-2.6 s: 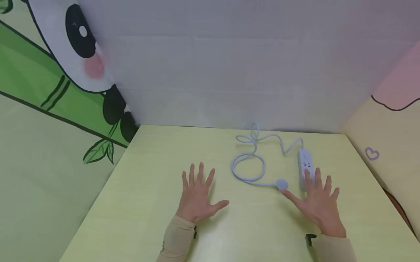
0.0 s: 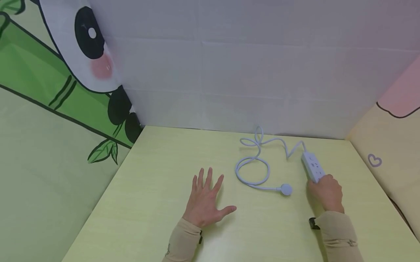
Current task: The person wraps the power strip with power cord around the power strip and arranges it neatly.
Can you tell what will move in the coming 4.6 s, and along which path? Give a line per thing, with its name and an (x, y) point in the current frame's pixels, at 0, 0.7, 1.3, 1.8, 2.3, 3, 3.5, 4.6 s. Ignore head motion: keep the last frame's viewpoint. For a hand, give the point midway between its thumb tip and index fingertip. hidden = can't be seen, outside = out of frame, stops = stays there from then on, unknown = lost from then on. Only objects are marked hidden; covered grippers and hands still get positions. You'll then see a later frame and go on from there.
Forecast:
white power strip with cord: (316, 171) (307, 149) (303, 146) (287, 156) (276, 172) (287, 166) (291, 164) (283, 176)
left hand: (223, 190) (220, 179) (225, 155) (243, 158) (252, 168) (238, 171) (236, 171) (231, 168)
right hand: (312, 182) (307, 165) (303, 165) (291, 173) (280, 183) (288, 180) (290, 178) (287, 190)

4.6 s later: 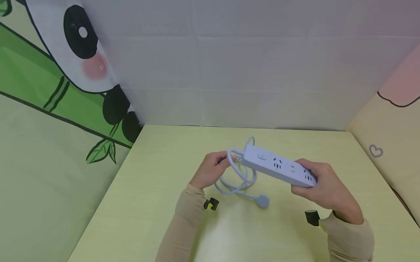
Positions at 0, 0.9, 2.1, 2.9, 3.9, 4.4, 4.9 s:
white power strip with cord: (279, 166) (268, 174) (263, 173) (268, 164) (279, 154) (287, 149) (291, 148)
left hand: (229, 161) (220, 156) (229, 163) (237, 166) (243, 175) (245, 175) (244, 179)
right hand: (283, 179) (275, 184) (275, 182) (280, 175) (287, 166) (293, 164) (296, 163)

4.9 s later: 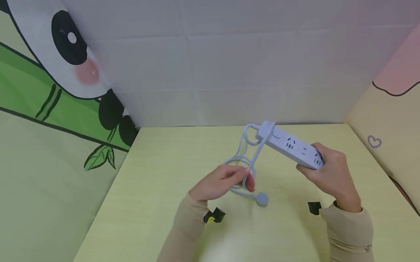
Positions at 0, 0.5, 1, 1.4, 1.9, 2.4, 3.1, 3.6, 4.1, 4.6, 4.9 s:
white power strip with cord: (290, 146) (291, 146) (294, 144) (296, 144) (301, 142) (296, 142) (295, 148) (291, 152) (282, 158) (277, 167) (273, 173)
left hand: (244, 179) (246, 187) (245, 183) (238, 179) (237, 182) (236, 185) (226, 175) (226, 173) (224, 166) (224, 164) (222, 163)
right hand: (296, 160) (296, 160) (298, 158) (297, 158) (299, 157) (296, 157) (293, 162) (291, 167) (285, 173) (282, 180) (280, 185)

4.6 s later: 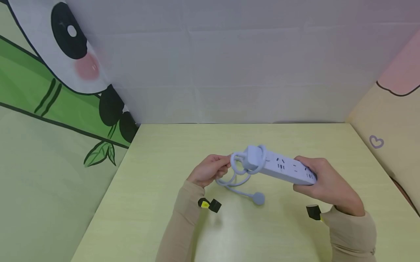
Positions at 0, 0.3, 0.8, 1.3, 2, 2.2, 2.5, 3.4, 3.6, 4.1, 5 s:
white power strip with cord: (280, 166) (276, 172) (267, 186) (266, 192) (264, 193) (264, 190) (265, 184) (266, 164) (271, 158) (286, 152) (300, 141)
left hand: (226, 162) (224, 162) (224, 163) (225, 165) (226, 166) (227, 166) (230, 167) (239, 171) (244, 174) (252, 181) (251, 175)
right hand: (286, 180) (284, 185) (278, 193) (279, 199) (279, 198) (277, 196) (279, 190) (284, 172) (287, 169) (297, 165) (304, 158)

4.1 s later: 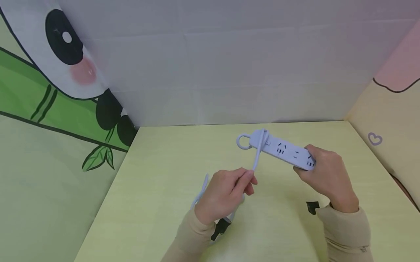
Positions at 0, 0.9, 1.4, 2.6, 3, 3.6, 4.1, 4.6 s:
white power strip with cord: (282, 150) (296, 139) (298, 137) (292, 147) (288, 156) (280, 172) (276, 180) (270, 186)
left hand: (248, 180) (248, 174) (248, 173) (231, 172) (226, 171) (224, 168) (224, 167) (227, 169)
right hand: (294, 163) (301, 156) (300, 155) (291, 165) (290, 173) (288, 185) (286, 190) (282, 192)

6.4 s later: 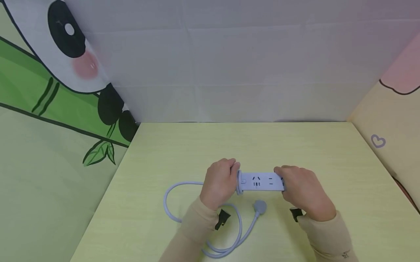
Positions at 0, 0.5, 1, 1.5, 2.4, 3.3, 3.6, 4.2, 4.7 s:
white power strip with cord: (257, 181) (255, 180) (254, 179) (251, 180) (260, 162) (288, 142) (303, 137) (306, 139) (297, 144)
left hand: (230, 170) (229, 170) (231, 156) (237, 162) (238, 168) (241, 172) (251, 176) (246, 165) (228, 162)
right hand: (276, 183) (276, 183) (276, 180) (272, 180) (282, 172) (301, 161) (308, 158) (305, 159) (296, 161)

